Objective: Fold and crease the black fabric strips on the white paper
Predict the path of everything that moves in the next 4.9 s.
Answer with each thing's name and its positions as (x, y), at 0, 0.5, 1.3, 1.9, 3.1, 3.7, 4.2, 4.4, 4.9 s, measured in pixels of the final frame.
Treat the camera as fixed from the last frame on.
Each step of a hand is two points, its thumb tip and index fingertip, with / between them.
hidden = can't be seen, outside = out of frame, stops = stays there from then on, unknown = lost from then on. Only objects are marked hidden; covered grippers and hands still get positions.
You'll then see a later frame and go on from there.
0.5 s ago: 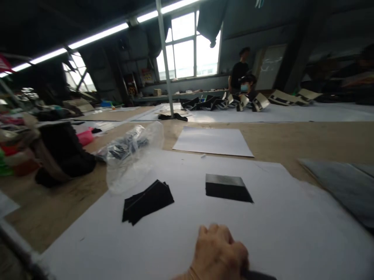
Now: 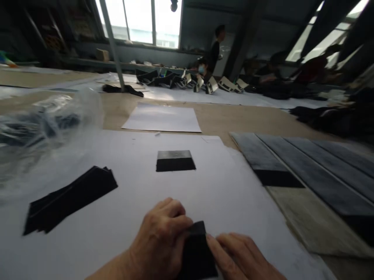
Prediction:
black fabric strip: (187, 250) (184, 261) (183, 265) (186, 264) (180, 265) (175, 267) stops
left hand: (186, 225)/(198, 229) (190, 227)/(205, 236) (205, 235)/(196, 247) (180, 239)/(191, 236) (165, 239)/(175, 240) (141, 231)/(160, 238) (147, 239)/(147, 261) (140, 237)/(151, 244) (132, 239)/(153, 236)

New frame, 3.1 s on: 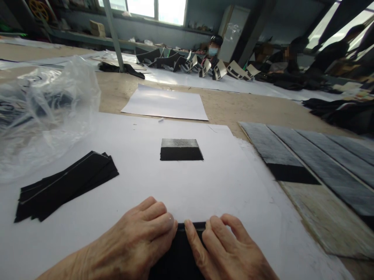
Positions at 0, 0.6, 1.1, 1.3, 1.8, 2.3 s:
black fabric strip: (180, 250) (170, 251) (164, 252) (165, 251) (162, 251) (156, 256)
left hand: (171, 237)/(181, 235) (142, 226)/(165, 234) (150, 237)/(150, 258) (141, 234)/(155, 241) (132, 236)/(157, 232) (126, 265)/(148, 258)
right hand: (202, 238)/(189, 223) (189, 238)/(177, 227) (175, 235)/(169, 241) (170, 234)/(171, 249) (169, 238)/(151, 230) (163, 236)/(155, 238)

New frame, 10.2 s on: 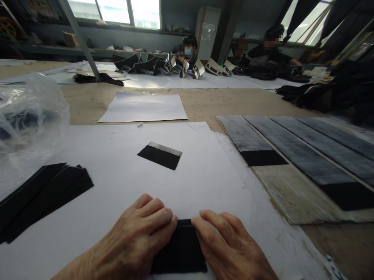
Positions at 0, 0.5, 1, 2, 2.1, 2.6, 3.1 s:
black fabric strip: (178, 247) (172, 245) (160, 245) (146, 244) (146, 244) (138, 241) (135, 242)
left hand: (169, 232)/(183, 224) (172, 240)/(170, 244) (150, 226)/(160, 235) (126, 225)/(145, 230) (128, 224)/(146, 229) (114, 229)/(137, 229) (107, 247)/(124, 247)
right hand: (209, 241)/(196, 235) (189, 231)/(178, 226) (184, 231)/(171, 220) (168, 225)/(158, 219) (167, 224)/(156, 219) (154, 223)/(146, 228) (148, 227)/(134, 224)

